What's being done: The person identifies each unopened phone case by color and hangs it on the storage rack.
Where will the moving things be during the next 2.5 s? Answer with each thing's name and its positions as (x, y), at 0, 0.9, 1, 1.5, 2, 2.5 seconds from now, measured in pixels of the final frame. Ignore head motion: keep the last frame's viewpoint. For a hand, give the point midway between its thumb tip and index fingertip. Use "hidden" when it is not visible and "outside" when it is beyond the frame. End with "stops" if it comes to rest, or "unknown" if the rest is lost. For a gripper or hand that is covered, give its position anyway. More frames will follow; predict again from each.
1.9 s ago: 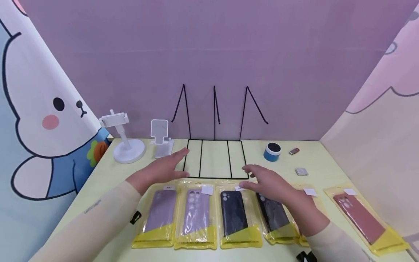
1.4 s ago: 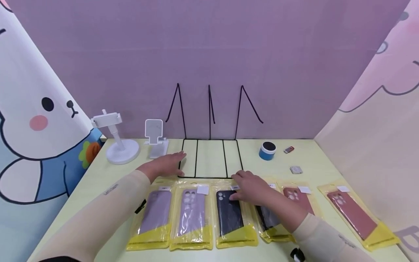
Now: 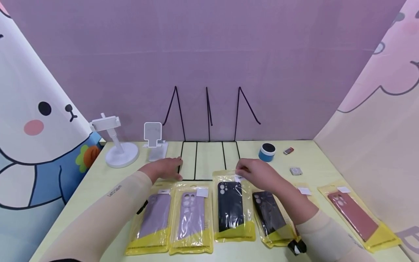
black phone case in yellow pouch: (232, 207) (245, 163) (251, 160) (255, 143) (244, 137) (241, 124)
right hand: (235, 173) (253, 146) (257, 139) (262, 121) (257, 113) (252, 101)

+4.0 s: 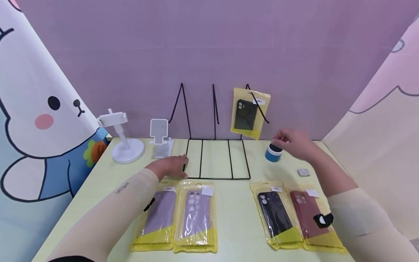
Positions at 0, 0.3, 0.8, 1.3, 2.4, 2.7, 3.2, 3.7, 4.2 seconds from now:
black phone case in yellow pouch: (276, 214) (276, 214) (276, 214) (276, 214) (267, 188) (262, 161) (265, 156) (259, 143) (255, 140)
right hand: (271, 143) (266, 169) (264, 185) (266, 187) (272, 163) (273, 152) (272, 130) (268, 123) (269, 122)

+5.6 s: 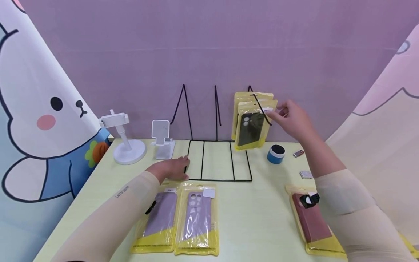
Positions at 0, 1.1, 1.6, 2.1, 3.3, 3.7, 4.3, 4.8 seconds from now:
red phone case in yellow pouch: (314, 219) (314, 219) (314, 219) (312, 220) (306, 221) (307, 217) (306, 213) (284, 201)
right hand: (272, 112) (298, 176) (301, 193) (300, 197) (306, 197) (302, 189) (303, 178) (283, 171)

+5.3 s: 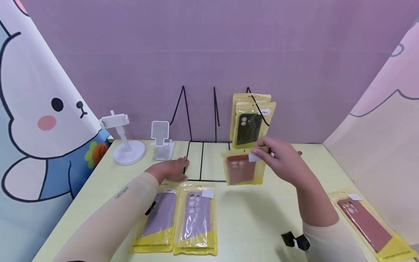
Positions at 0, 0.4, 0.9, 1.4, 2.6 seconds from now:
red phone case in yellow pouch: (243, 167) (233, 160) (223, 151) (215, 144) (212, 125)
right hand: (253, 153) (238, 138) (229, 127) (226, 124) (224, 104)

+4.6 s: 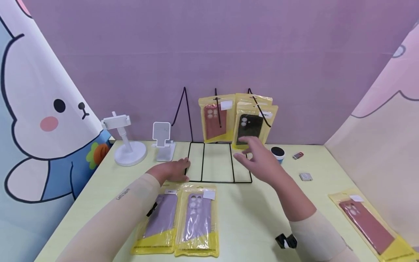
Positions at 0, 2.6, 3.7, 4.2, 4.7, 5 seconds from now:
red phone case in yellow pouch: (369, 224) hidden (328, 226) (290, 213) (244, 182) (227, 164)

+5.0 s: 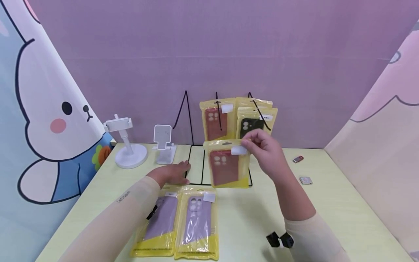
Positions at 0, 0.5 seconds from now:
red phone case in yellow pouch: (227, 164) (222, 156)
right hand: (242, 142) (236, 128)

